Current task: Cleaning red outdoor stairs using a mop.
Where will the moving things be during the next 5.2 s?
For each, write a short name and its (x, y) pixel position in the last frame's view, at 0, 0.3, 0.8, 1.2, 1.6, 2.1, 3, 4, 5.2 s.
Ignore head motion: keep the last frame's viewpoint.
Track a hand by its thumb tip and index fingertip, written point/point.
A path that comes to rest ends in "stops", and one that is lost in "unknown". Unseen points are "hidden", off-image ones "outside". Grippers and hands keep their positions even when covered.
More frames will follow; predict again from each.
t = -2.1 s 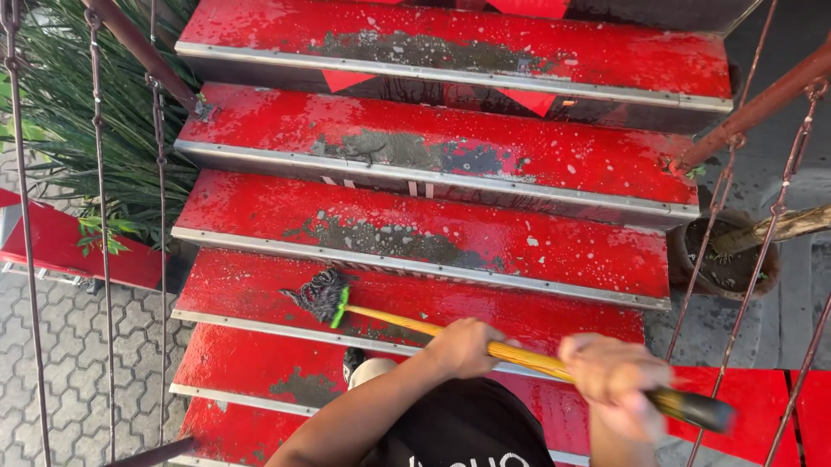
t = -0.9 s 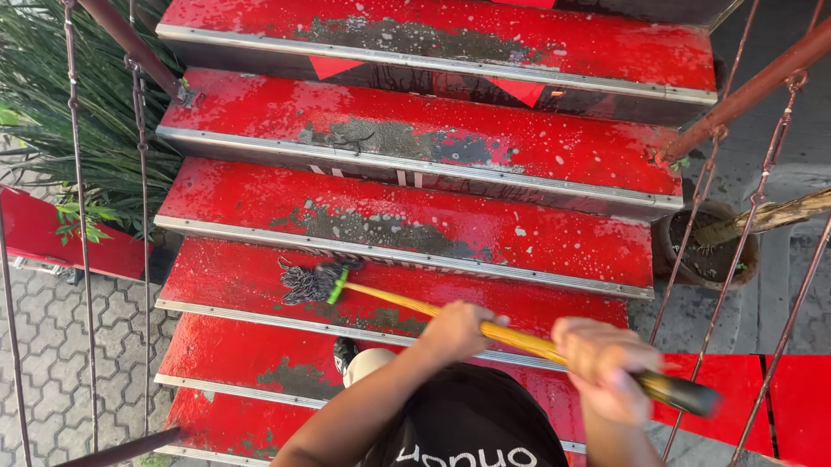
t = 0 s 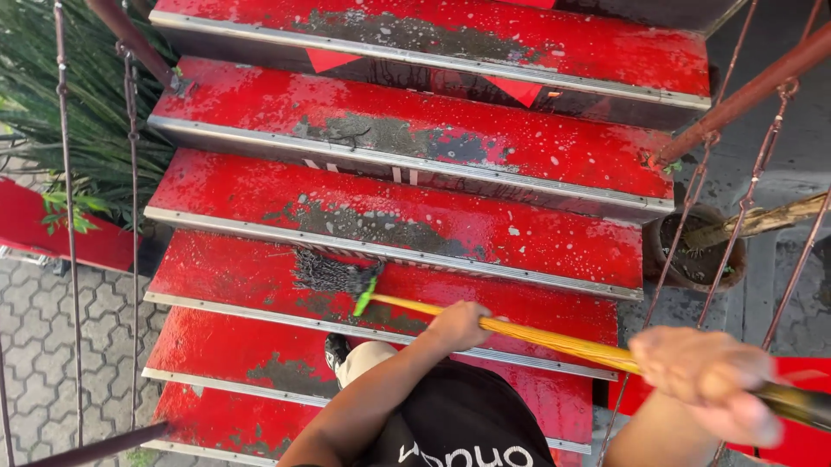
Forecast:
string mop with yellow wooden handle and green clamp: (454, 317) (392, 312) (478, 329) (463, 330) (440, 302) (372, 269) (335, 301) (264, 293) (411, 326)
left hand: (497, 326)/(487, 329) (404, 325)/(398, 314) (500, 339)/(494, 333) (477, 332)/(464, 334) (462, 316)/(456, 309) (391, 296)/(403, 259) (255, 285)/(262, 297) (28, 281)/(75, 291) (307, 309)/(308, 301)
right hand: (739, 400)/(722, 409) (546, 334)/(536, 345) (816, 444)/(744, 409) (539, 374)/(551, 367) (439, 297)/(460, 311) (359, 258)/(365, 268) (351, 313)/(362, 308) (267, 305)/(278, 311) (402, 332)/(410, 330)

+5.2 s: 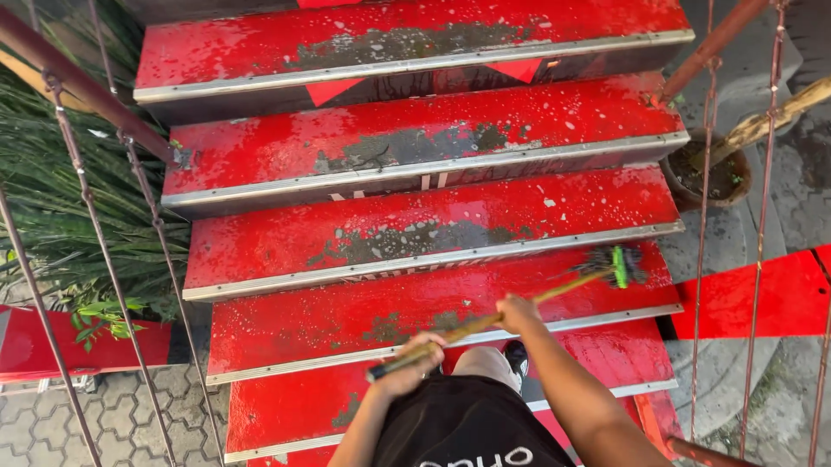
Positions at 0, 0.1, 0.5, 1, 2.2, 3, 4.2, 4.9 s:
string mop with yellow wooden handle and green clamp: (513, 311) (509, 306) (442, 319) (518, 293) (433, 313) (505, 296) (523, 300) (506, 281)
left hand: (425, 336)/(428, 327) (429, 344)/(434, 344) (300, 362)/(311, 381) (436, 302)/(449, 316) (292, 303)/(312, 328) (413, 330)/(425, 337) (400, 374)/(403, 367) (514, 283)/(492, 249)
right hand: (491, 323)/(497, 318) (483, 322)/(493, 318) (400, 349)/(406, 336) (487, 301)/(497, 301) (401, 319)/(412, 321) (479, 305)/(489, 303) (476, 335)/(476, 331) (469, 290)/(489, 293)

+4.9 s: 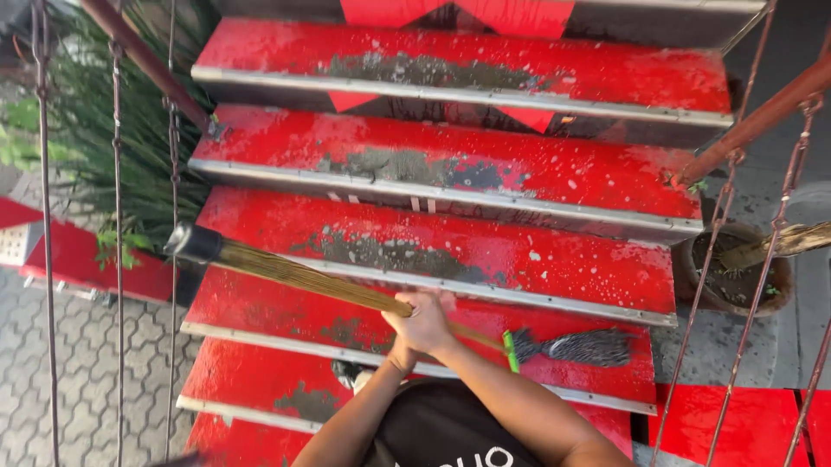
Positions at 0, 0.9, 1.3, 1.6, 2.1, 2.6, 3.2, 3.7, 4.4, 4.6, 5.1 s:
string mop with yellow wooden handle and green clamp: (422, 315) (479, 331) (396, 327) (441, 331) (406, 347) (357, 323) (404, 330) (306, 324) (393, 334) (346, 310) (358, 308)
left hand: (418, 318)/(426, 282) (481, 333)/(473, 337) (411, 337)/(406, 327) (455, 345)/(457, 331) (425, 348)/(420, 347) (381, 333)/(371, 321) (432, 337)/(426, 333) (342, 331)/(334, 323) (428, 342)/(419, 349) (376, 323)/(369, 318) (399, 309)/(395, 310)
right hand: (386, 312)/(402, 321) (579, 346)/(575, 363) (451, 344)/(449, 347) (520, 372)/(509, 364) (526, 388)/(528, 398) (424, 334)/(425, 349) (504, 348)/(510, 362) (357, 338)/(367, 346) (451, 387)/(468, 394) (395, 337)/(400, 351) (407, 321)/(414, 336)

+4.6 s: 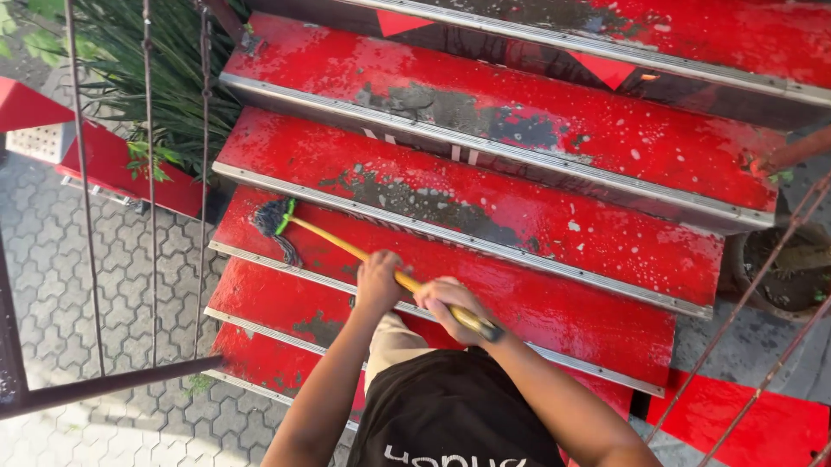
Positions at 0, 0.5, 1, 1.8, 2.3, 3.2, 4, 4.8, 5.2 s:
string mop with yellow wooden handle and green clamp: (377, 263) (390, 264) (479, 330) (361, 296) (515, 338) (475, 311) (346, 244) (361, 233) (392, 261)
left hand: (405, 278)/(398, 272) (433, 271)/(428, 271) (516, 346)/(511, 345) (395, 302)/(392, 299) (548, 359)/(548, 351) (527, 353)/(519, 341) (275, 206)/(278, 235) (187, 188)/(224, 173) (279, 215)/(286, 235)
right hand: (427, 305)/(430, 319) (444, 292)/(448, 307) (607, 426)/(602, 429) (416, 340)/(427, 339) (699, 452)/(666, 454) (507, 390)/(528, 385) (343, 256)/(359, 262) (354, 247)/(364, 245) (391, 264)/(398, 276)

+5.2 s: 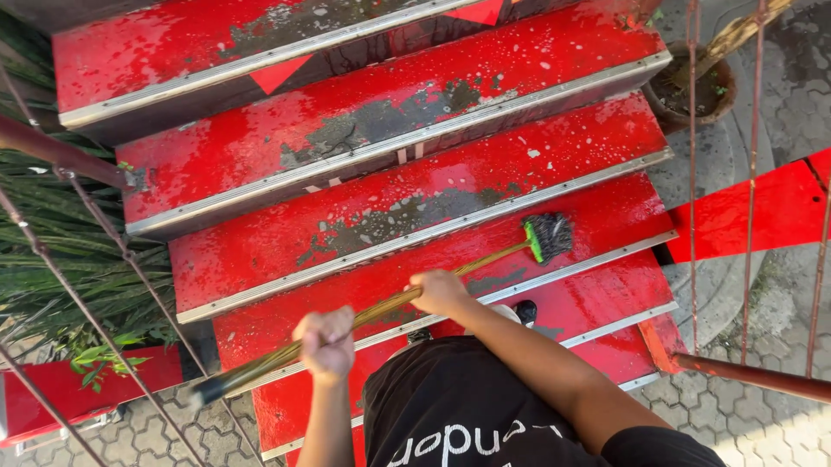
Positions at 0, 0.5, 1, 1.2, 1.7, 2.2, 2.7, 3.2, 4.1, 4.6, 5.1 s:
string mop with yellow wooden handle and green clamp: (422, 288) (508, 259) (415, 298) (464, 271) (418, 283) (530, 280) (398, 309) (491, 264) (375, 322) (493, 271) (394, 303)
left hand: (312, 329)/(327, 341) (446, 287)/(453, 278) (251, 365)/(277, 365) (372, 319)/(382, 324) (240, 348)/(270, 332) (444, 325)/(452, 308) (195, 433)/(224, 432) (410, 312)/(423, 294) (210, 426)/(250, 406) (416, 316)/(416, 299) (267, 368)/(294, 369)
right hand: (410, 292)/(422, 297) (488, 273)/(493, 262) (390, 314)/(405, 311) (452, 285)/(457, 276) (401, 299)/(405, 288) (509, 291)/(518, 283) (371, 333)/(383, 330) (470, 274)/(478, 259) (345, 355)/(358, 341) (466, 286)/(472, 280) (369, 328)/(374, 319)

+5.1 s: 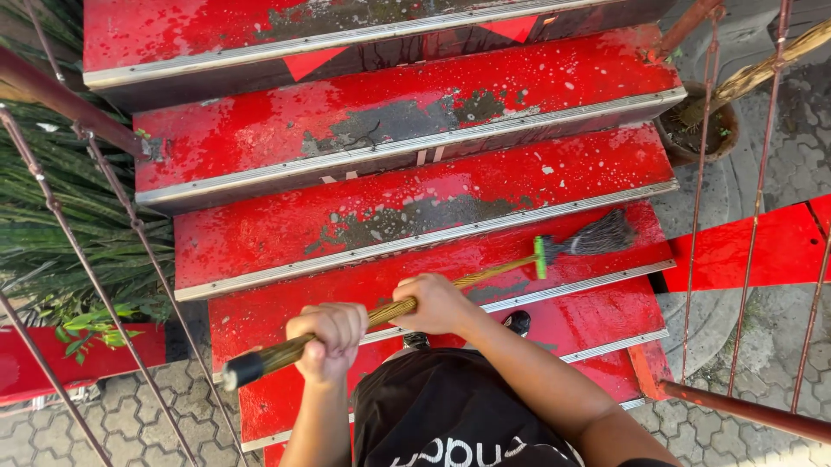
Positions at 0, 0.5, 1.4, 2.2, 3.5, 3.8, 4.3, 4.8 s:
string mop with yellow wooden handle and green clamp: (435, 293) (493, 265) (486, 273) (500, 240) (511, 271) (428, 279) (417, 291) (558, 260)
left hand: (321, 344)/(339, 350) (420, 283)/(425, 277) (406, 289)/(410, 313) (511, 244)/(504, 235) (508, 270)/(500, 264) (423, 284)/(415, 273) (417, 280)/(410, 284) (559, 260)/(544, 257)
right hand: (398, 319)/(404, 310) (459, 279)/(468, 274) (450, 288)/(459, 283) (566, 237)/(552, 228) (794, 216)/(759, 225) (581, 252)/(577, 267) (514, 280)/(515, 284) (782, 209)/(763, 227)

